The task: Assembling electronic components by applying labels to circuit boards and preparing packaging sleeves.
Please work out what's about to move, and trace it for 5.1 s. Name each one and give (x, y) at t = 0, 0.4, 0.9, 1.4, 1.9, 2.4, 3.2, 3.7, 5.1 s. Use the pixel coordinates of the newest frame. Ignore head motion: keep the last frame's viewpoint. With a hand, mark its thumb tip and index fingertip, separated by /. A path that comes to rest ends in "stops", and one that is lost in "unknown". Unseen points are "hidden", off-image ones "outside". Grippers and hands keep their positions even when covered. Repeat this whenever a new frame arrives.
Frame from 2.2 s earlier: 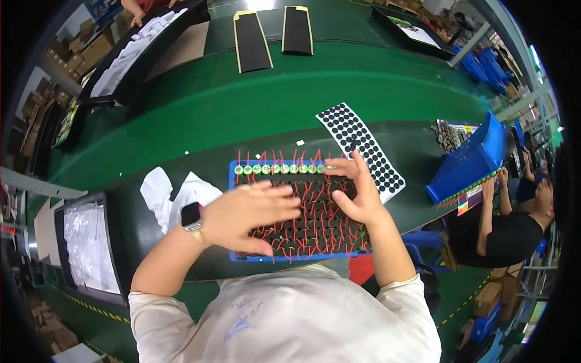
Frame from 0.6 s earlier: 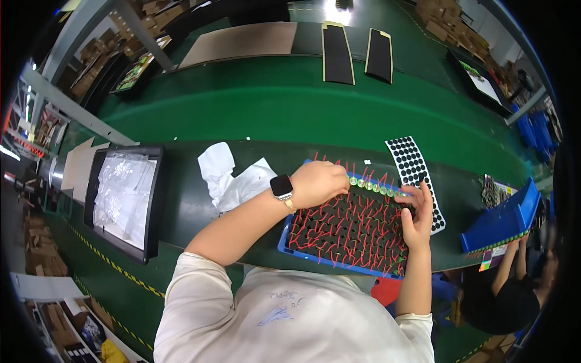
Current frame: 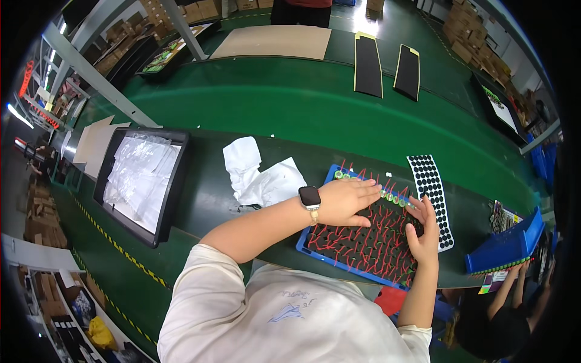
left hand: (366, 225)/(377, 194) (356, 234)/(373, 205) (389, 237)/(407, 207) (363, 255)/(392, 223) (380, 190)/(386, 189) (382, 193)/(382, 187) (376, 208)/(376, 205) (402, 242)/(422, 212) (318, 200)/(330, 183)
right hand: (409, 226)/(424, 194) (415, 232)/(429, 203) (411, 243)/(431, 208) (420, 227)/(444, 196) (420, 236)/(446, 209) (400, 199)/(414, 160) (437, 215)/(466, 187) (421, 229)/(452, 203) (418, 223)/(436, 189)

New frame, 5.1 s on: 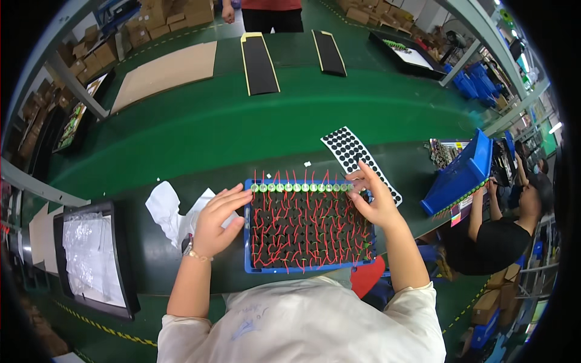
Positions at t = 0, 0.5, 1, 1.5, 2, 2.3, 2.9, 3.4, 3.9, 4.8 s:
left hand: (244, 219)/(249, 199) (273, 235)/(279, 200) (291, 229)/(291, 195) (288, 225)/(292, 200) (290, 228)/(294, 201) (299, 219)/(303, 195) (300, 227)/(300, 195) (301, 232)/(300, 202) stops
right hand: (355, 197)/(359, 159) (331, 215)/(329, 178) (325, 224)/(319, 194) (326, 228)/(319, 194) (325, 229)/(318, 195) (339, 223)/(333, 186) (296, 176)/(281, 151) (276, 184)/(267, 164) (286, 169)/(284, 139) (268, 183)/(262, 147)

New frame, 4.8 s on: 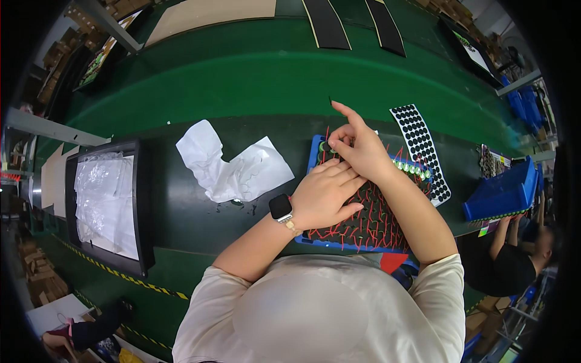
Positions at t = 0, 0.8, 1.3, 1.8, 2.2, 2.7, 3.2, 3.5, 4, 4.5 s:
white sheet of black round stickers: (421, 152) (421, 152) (421, 152) (421, 152) (421, 152) (421, 152) (421, 152) (421, 152) (428, 146) (434, 163)
left hand: (358, 207)/(364, 176) (358, 207)/(364, 178) (360, 204)/(366, 175) (352, 204)/(358, 181) (302, 141)/(306, 130) (297, 144)/(302, 131) (297, 192)/(293, 170) (323, 190)/(318, 162) (324, 192)/(316, 167) (283, 191)/(275, 160)
right hand: (334, 145)/(335, 104) (332, 147)/(330, 108) (345, 137)/(349, 133) (331, 148)/(337, 144) (316, 144)/(322, 134) (322, 139)/(323, 137) (433, 199)/(445, 179) (440, 201)/(451, 191) (432, 182)/(447, 167) (431, 199)/(446, 186)

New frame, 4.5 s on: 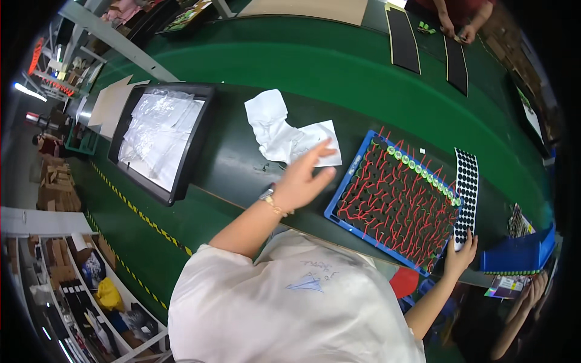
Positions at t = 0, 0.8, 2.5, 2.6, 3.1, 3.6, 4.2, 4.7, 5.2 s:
white sheet of black round stickers: (467, 198) (482, 228) (379, 167) (377, 165) (351, 136) (333, 80) (355, 121) stops
left hand: (328, 171)/(330, 142) (395, 239)/(412, 225) (364, 199)/(360, 194) (357, 191)/(348, 190) (293, 98)/(303, 111) (298, 80)/(309, 77) (333, 122)/(344, 120) (331, 125)/(342, 125) (330, 125)/(342, 126)
right hand: (454, 237)/(471, 229) (418, 260)/(442, 279) (371, 205)/(376, 200) (367, 204)/(373, 199) (408, 152)/(414, 132) (397, 151)/(404, 125) (396, 154)/(403, 125) (393, 156)/(398, 126) (402, 146)/(410, 127)

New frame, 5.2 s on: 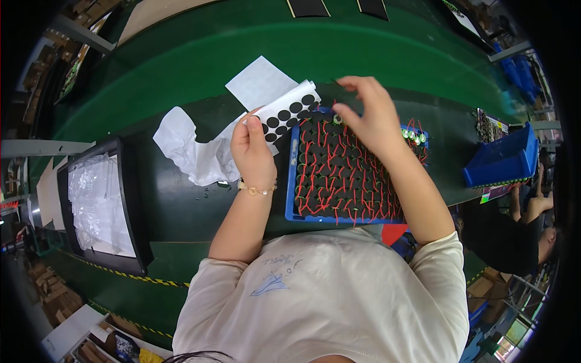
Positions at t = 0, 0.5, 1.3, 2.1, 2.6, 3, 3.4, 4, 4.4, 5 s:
left hand: (249, 118)/(263, 111) (250, 119)/(264, 110) (249, 118)/(264, 110) (243, 119)/(260, 111) (248, 120)/(263, 111) (285, 131)/(285, 129) (281, 132)/(295, 135) (234, 118)/(259, 114) (228, 118)/(254, 110) (229, 118)/(254, 110)
right hand: (340, 105)/(341, 81) (344, 116)/(349, 112) (352, 124)/(339, 97) (343, 117)/(347, 112) (343, 117)/(348, 113) (323, 133)/(311, 123) (312, 151)/(305, 146) (369, 105)/(365, 101) (353, 115)/(349, 111) (352, 117)/(348, 114)

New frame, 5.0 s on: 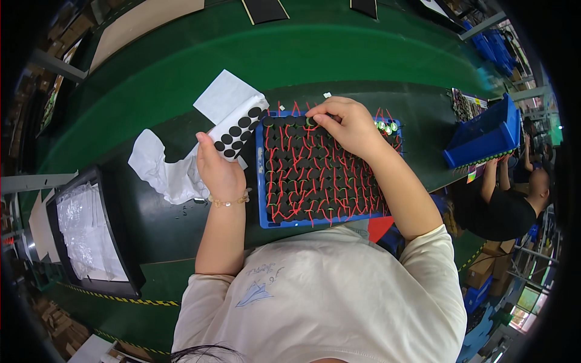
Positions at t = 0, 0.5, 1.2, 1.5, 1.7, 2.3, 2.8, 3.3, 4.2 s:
white sheet of black round stickers: (232, 114) (232, 115) (292, 131) stops
crumpled white tissue: (168, 172) (168, 172) (182, 174) (196, 174) (198, 173) (155, 164) (165, 184) (142, 175) hidden
left hand: (194, 135)/(218, 124) (198, 136)/(223, 125) (197, 166)/(148, 152) (232, 169)/(171, 154) (235, 169)/(175, 155) (158, 167)/(157, 156) (150, 166)/(149, 162) (136, 174)/(119, 168) unknown
right hand: (316, 116)/(312, 114) (313, 120)/(308, 112) (349, 166)/(343, 158) (349, 170)/(344, 162) (348, 170)/(343, 162) (351, 167)/(347, 159) (350, 165)/(346, 157) (346, 169)/(342, 160) (346, 170)/(343, 161)

